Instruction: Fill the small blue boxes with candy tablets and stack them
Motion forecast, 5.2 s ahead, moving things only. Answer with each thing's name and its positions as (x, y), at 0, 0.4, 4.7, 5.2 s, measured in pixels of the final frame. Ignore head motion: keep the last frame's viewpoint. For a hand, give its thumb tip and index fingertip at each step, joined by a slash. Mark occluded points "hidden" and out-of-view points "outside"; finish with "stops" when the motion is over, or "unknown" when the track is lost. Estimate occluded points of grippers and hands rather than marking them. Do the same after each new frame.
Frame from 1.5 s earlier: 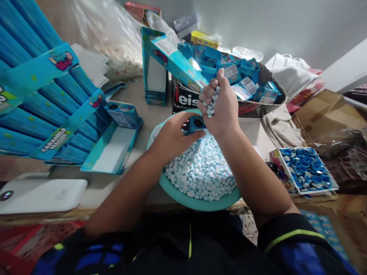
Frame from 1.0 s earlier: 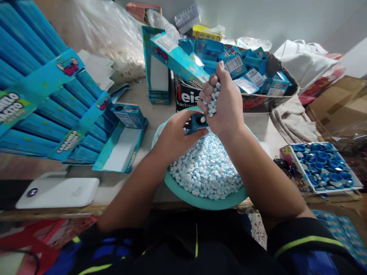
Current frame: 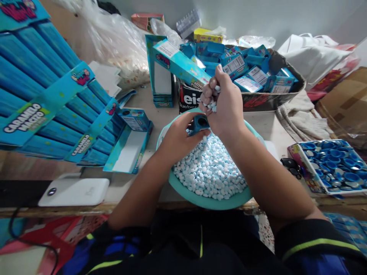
left hand: (207, 132)/(206, 117) (208, 132)/(206, 116) (230, 167)/(232, 170) (229, 159)/(226, 152)
right hand: (214, 46)/(214, 89) (213, 44)/(214, 89) (203, 60)/(208, 89) (200, 50)/(206, 95)

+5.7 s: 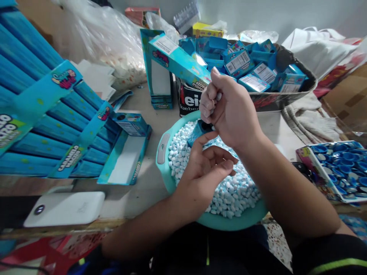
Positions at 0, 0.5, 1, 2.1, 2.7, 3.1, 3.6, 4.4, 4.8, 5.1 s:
small blue candy box: (200, 134) (200, 134) (200, 134) (200, 134) (204, 125) (206, 126) (328, 126) (291, 149) stops
left hand: (235, 161)/(219, 136) (233, 159)/(219, 136) (228, 151)/(218, 133) (221, 150)/(213, 137) (209, 141)/(206, 134) (206, 136)/(202, 136) (248, 175)/(247, 168) (245, 187)/(242, 174) (246, 188)/(245, 180) (247, 189)/(245, 184)
right hand: (209, 45)/(215, 97) (196, 51)/(206, 106) (194, 41)/(201, 103) (246, 35)/(221, 74) (190, 115)/(199, 116) (209, 132)/(198, 106) (338, 131)/outside (337, 178)/(325, 176) (323, 172)/(315, 172) (330, 173)/(320, 172)

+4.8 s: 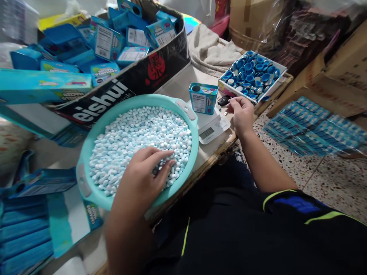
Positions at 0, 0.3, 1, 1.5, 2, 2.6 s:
small blue candy box: (203, 99) (203, 99) (176, 83) (64, 136) (109, 129) (101, 130)
left hand: (173, 160)/(174, 154) (172, 161)/(175, 156) (89, 131)/(105, 120) (81, 146)/(88, 135) (107, 148)/(106, 140) (100, 144)/(97, 137)
right hand: (231, 99)/(229, 103) (236, 96)/(233, 100) (173, 88)/(165, 62) (30, 137)/(7, 135) (83, 130)/(67, 125) (76, 137)/(56, 123)

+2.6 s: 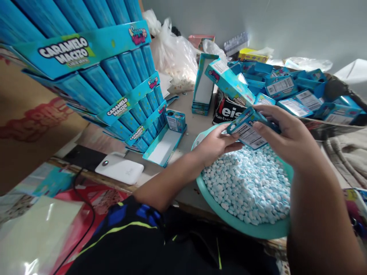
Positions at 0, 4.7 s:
small blue candy box: (250, 128) (266, 124)
left hand: (240, 135)/(240, 128) (191, 126)/(193, 121)
right hand: (252, 126)/(249, 109) (259, 123)/(263, 118)

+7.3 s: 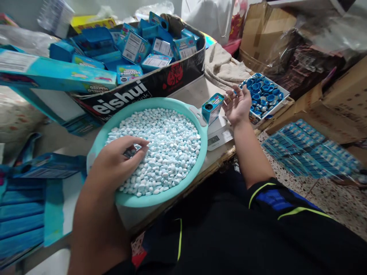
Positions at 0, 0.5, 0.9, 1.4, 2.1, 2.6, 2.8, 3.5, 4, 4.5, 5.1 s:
small blue candy box: (213, 109) (214, 104) (139, 119) (141, 127) (124, 114) (125, 116) (126, 114) (124, 83) (226, 91) (212, 108) (212, 108)
left hand: (146, 149)/(148, 146) (149, 150)/(150, 149) (139, 146)/(131, 129) (132, 139)/(127, 133) (119, 136)/(115, 129) (139, 144)/(144, 147) (139, 145)/(145, 147) (145, 149)/(150, 148) (146, 147)/(148, 144) stops
right hand: (246, 82)/(226, 87) (226, 78)/(224, 99) (82, 120)/(123, 112) (93, 115)/(122, 118) (90, 93)/(118, 99) (91, 95)/(116, 97) (91, 95)/(117, 96) (101, 53)/(108, 75) (218, 101)/(222, 90) (206, 118)/(213, 108) (245, 107)/(242, 109)

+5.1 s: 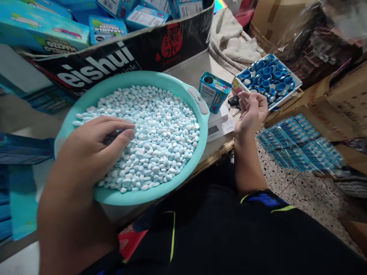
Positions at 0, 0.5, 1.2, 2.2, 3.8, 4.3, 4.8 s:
small blue candy box: (214, 92) (214, 92) (215, 90) (227, 85) (223, 93) (141, 117) outside
left hand: (130, 130)/(133, 128) (130, 130)/(133, 127) (131, 132)/(134, 130) (132, 136)/(140, 132) (130, 131)/(129, 133) (140, 139)/(141, 141) (142, 142)/(146, 134)
right hand: (253, 95)/(247, 97) (251, 93)/(240, 95) (217, 100)/(231, 72) (222, 101)/(238, 66) (253, 88)/(235, 88) unknown

